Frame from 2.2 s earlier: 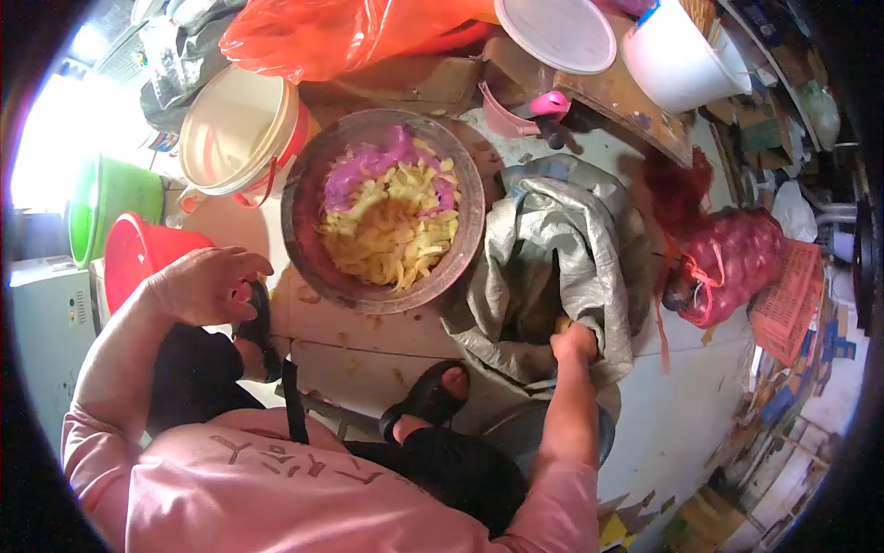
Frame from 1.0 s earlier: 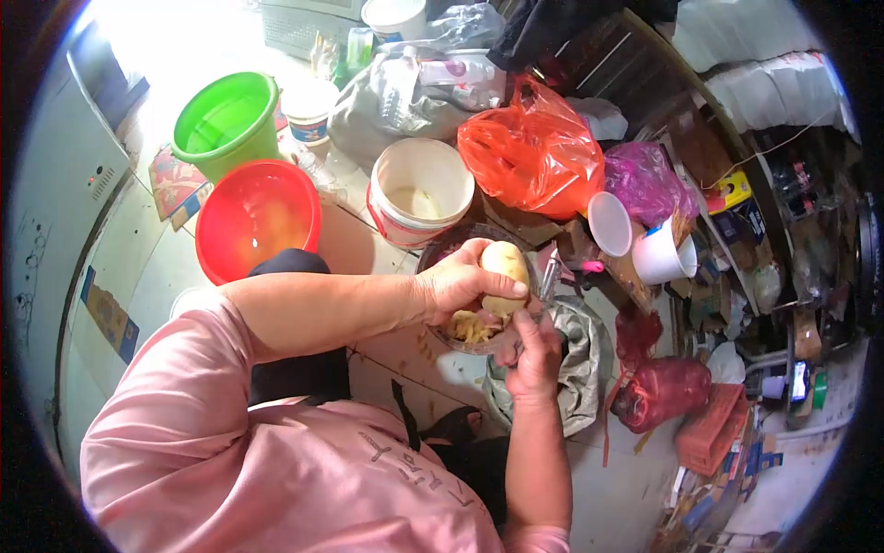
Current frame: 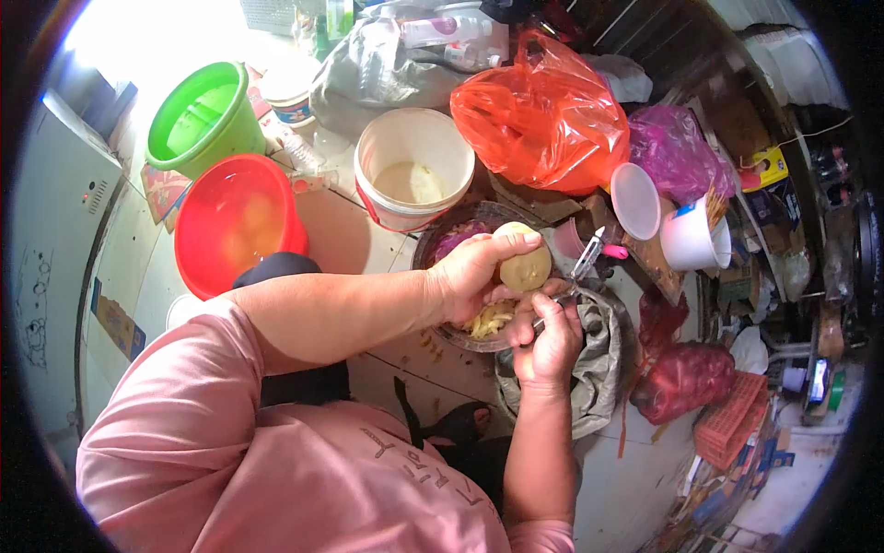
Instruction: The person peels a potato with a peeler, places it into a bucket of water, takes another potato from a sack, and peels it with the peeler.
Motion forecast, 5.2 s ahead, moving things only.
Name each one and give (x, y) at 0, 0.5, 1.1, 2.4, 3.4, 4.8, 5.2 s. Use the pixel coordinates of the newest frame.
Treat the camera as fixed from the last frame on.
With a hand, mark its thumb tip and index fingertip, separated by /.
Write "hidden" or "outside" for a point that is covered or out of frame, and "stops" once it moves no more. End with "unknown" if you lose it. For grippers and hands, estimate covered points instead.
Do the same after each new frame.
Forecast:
large yellow potato: (522, 259) (499, 270) (488, 312) (481, 318) (489, 320) (485, 306) (488, 316)
metal vegetable peeler: (581, 265) (527, 294) (529, 313) (490, 340) (530, 326) (494, 331) (532, 315)
left hand: (530, 241)/(538, 255) (513, 316)/(518, 253) (476, 367)/(504, 300) (462, 370)/(485, 303) (476, 376)/(509, 294) (485, 345)/(504, 290) (482, 352)/(513, 291)
right hand: (540, 294)/(548, 288) (523, 321)/(526, 316) (530, 336)/(529, 349) (494, 359)/(503, 367) (529, 339)/(527, 348) (494, 352)/(503, 356) (532, 333)/(526, 344)

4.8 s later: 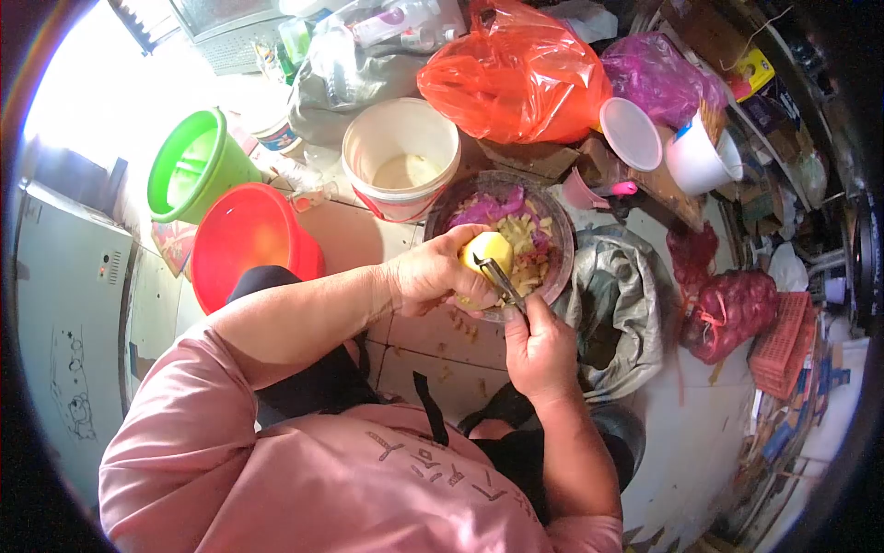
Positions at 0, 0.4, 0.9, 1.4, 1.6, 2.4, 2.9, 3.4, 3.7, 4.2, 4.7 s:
large yellow potato: (486, 261) (490, 270) (491, 280) (493, 284) (485, 256) (486, 252) (484, 254) (486, 252) (494, 279) (488, 259) (485, 245)
metal vegetable peeler: (504, 286) (543, 263) (562, 260) (548, 265) (532, 266) (517, 273) (510, 273) (507, 277) (550, 262) (511, 274) (510, 270)
left hand: (493, 299)/(505, 243) (488, 306)/(513, 240) (492, 330)/(513, 254) (494, 330)/(520, 251) (492, 294)/(505, 232) (492, 287)/(505, 231) (495, 294)/(498, 228) (494, 287)/(503, 223) (491, 322)/(514, 246) (492, 293)/(504, 242) (493, 281)/(507, 223)
right hand: (508, 307)/(520, 311) (547, 281)/(545, 296) (561, 276)/(561, 293) (549, 281)/(553, 294) (532, 286)/(534, 294) (522, 287)/(526, 298) (517, 290)/(527, 300) (509, 300)/(519, 309) (551, 280)/(549, 296) (517, 292)/(525, 299) (514, 292)/(524, 301)

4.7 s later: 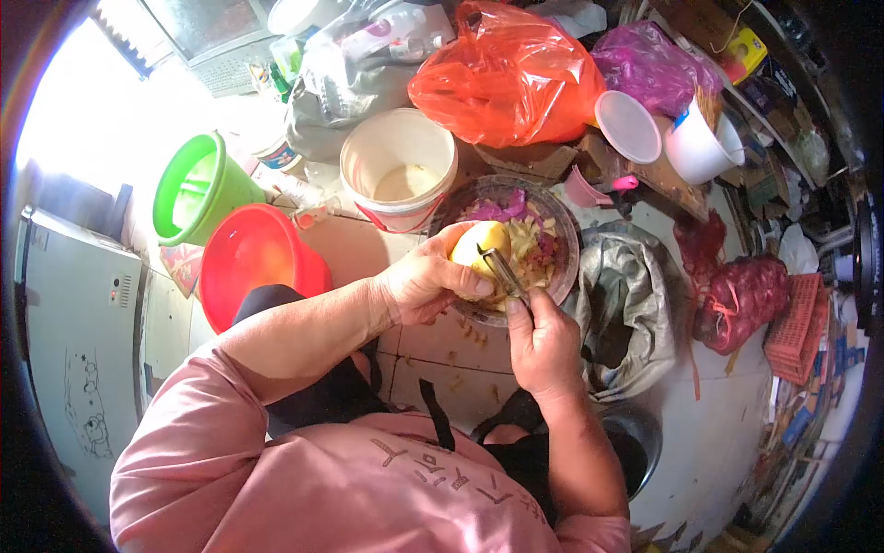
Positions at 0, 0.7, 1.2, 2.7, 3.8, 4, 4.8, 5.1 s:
large yellow potato: (479, 253) (490, 282) (483, 261) (484, 274) (476, 267) (487, 289) (478, 273) (477, 255)
metal vegetable peeler: (507, 276) (537, 265) (503, 284) (524, 278) (510, 278) (564, 259) (563, 258) (505, 285)
left hand: (487, 289)/(502, 230) (489, 334)/(512, 252) (496, 298)/(500, 237) (488, 311)/(502, 242) (481, 290)/(494, 231) (473, 328)/(514, 254) (480, 314)/(499, 231) (472, 272)/(496, 216)
right hand: (512, 298)/(523, 306) (539, 284)/(544, 294) (505, 305)/(517, 313) (529, 291)/(538, 304) (517, 298)/(525, 302) (563, 271)/(561, 286) (562, 277)/(563, 286) (509, 306)/(518, 297)

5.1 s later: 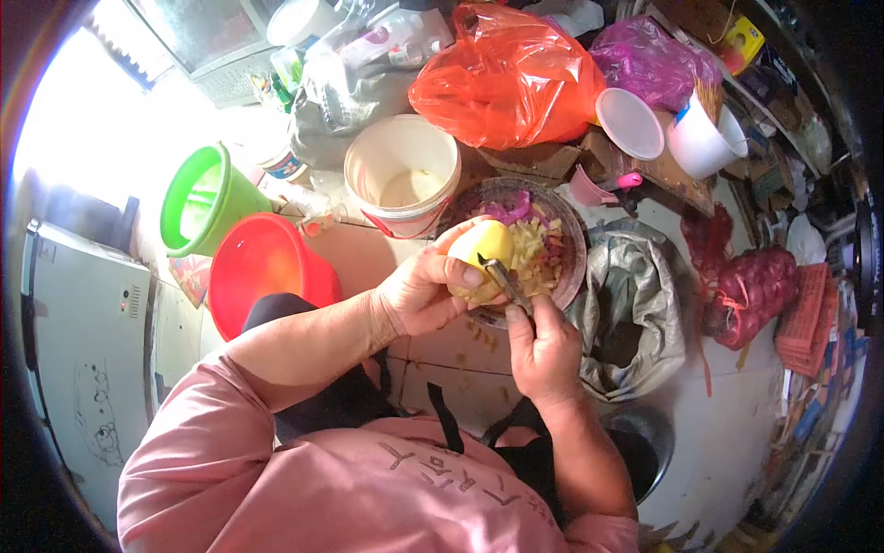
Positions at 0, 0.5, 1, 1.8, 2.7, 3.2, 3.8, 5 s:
large yellow potato: (479, 259) (478, 285) (494, 313) (488, 278) (488, 277) (480, 271) (477, 271) (491, 290)
metal vegetable peeler: (510, 288) (554, 258) (533, 304) (546, 260) (519, 278) (518, 274) (530, 268) (531, 279)
left hand: (475, 276)/(498, 219) (483, 290)/(502, 239) (483, 351)/(513, 283) (490, 293)/(500, 246) (494, 318)/(498, 262) (493, 307)/(491, 256) (493, 288)/(496, 243) (494, 322)/(509, 268)
right hand: (514, 308)/(523, 299) (548, 279)/(549, 287) (529, 308)/(540, 320) (533, 282)/(523, 298) (523, 300)/(531, 308) (521, 294)/(532, 300) (531, 288)/(537, 299) (534, 291)/(542, 306)

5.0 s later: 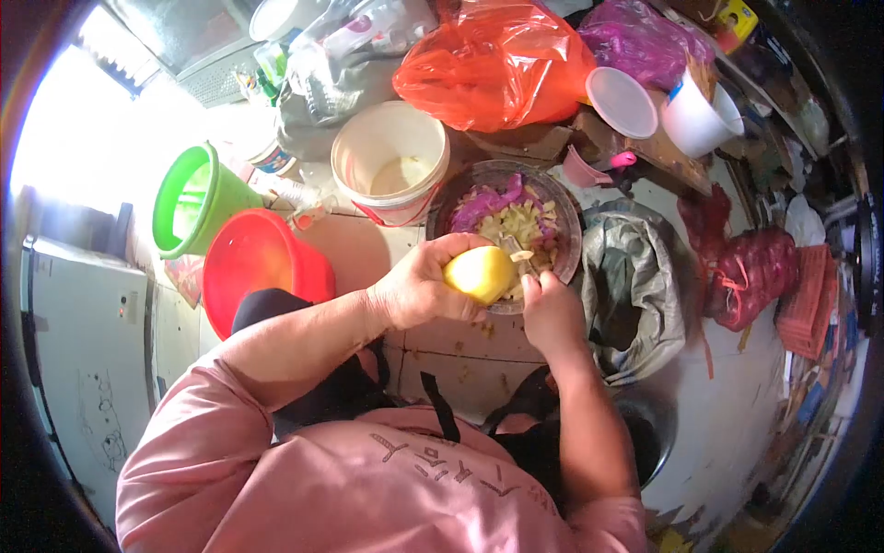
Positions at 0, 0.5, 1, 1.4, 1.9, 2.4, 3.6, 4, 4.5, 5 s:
large yellow potato: (479, 275) (470, 266) (466, 254) (491, 254) (501, 258) (475, 251) (475, 280) (470, 270) (472, 261) (483, 261)
metal vegetable peeler: (524, 263) (512, 252) (537, 248) (533, 256) (558, 239) (545, 240) (544, 248) (501, 266) (505, 256) (520, 251)
left hand: (484, 308)/(497, 251) (475, 292)/(487, 251) (470, 262)/(491, 230) (504, 294)/(503, 219) (494, 290)/(498, 222) (491, 279)/(490, 216) (487, 310)/(501, 266) (483, 301)/(487, 259) (475, 292)/(475, 254) (486, 299)/(495, 238)
right hand: (527, 275)/(536, 290) (516, 274)/(523, 286) (525, 270)/(526, 274) (530, 266)/(500, 275) (538, 260)/(531, 254) (543, 261)/(527, 265) (554, 263)/(557, 273) (509, 286)/(521, 297) (511, 277)/(523, 288) (523, 274)/(523, 286)

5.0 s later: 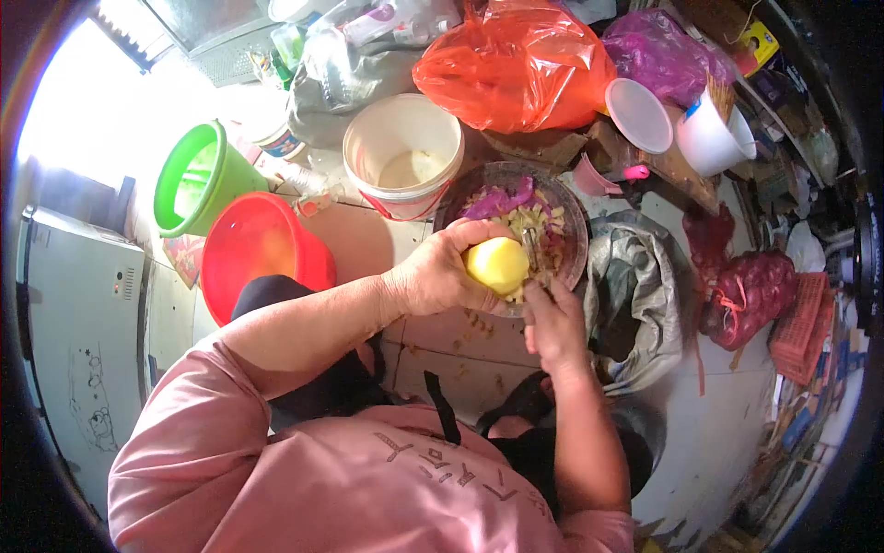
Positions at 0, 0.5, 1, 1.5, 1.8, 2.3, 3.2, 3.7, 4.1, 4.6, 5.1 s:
large yellow potato: (497, 265) (504, 275) (491, 269) (490, 289) (485, 271) (479, 268) (479, 269) (481, 279) (479, 275) (491, 278) (487, 278)
metal vegetable peeler: (533, 257) (565, 243) (533, 254) (548, 263) (493, 276) (513, 265) (542, 251) (556, 250) (513, 266) (546, 256) (541, 260)
left hand: (497, 303)/(511, 243) (493, 301)/(493, 250) (506, 303)/(511, 255) (498, 327)/(510, 276) (497, 312)/(491, 255) (498, 298)/(501, 249) (494, 286)/(503, 238) (491, 310)/(509, 244) (501, 287)/(500, 246) (498, 306)/(514, 254) (490, 310)/(498, 254)
right hand: (534, 281)/(533, 293) (545, 272)/(536, 266) (536, 278)/(535, 273) (556, 280)/(562, 295) (505, 297)/(520, 305) (519, 287)/(530, 300) (542, 275)/(545, 289) (556, 271)/(560, 287) (512, 291)/(518, 298) (544, 276)/(540, 292) (544, 277)/(551, 294)

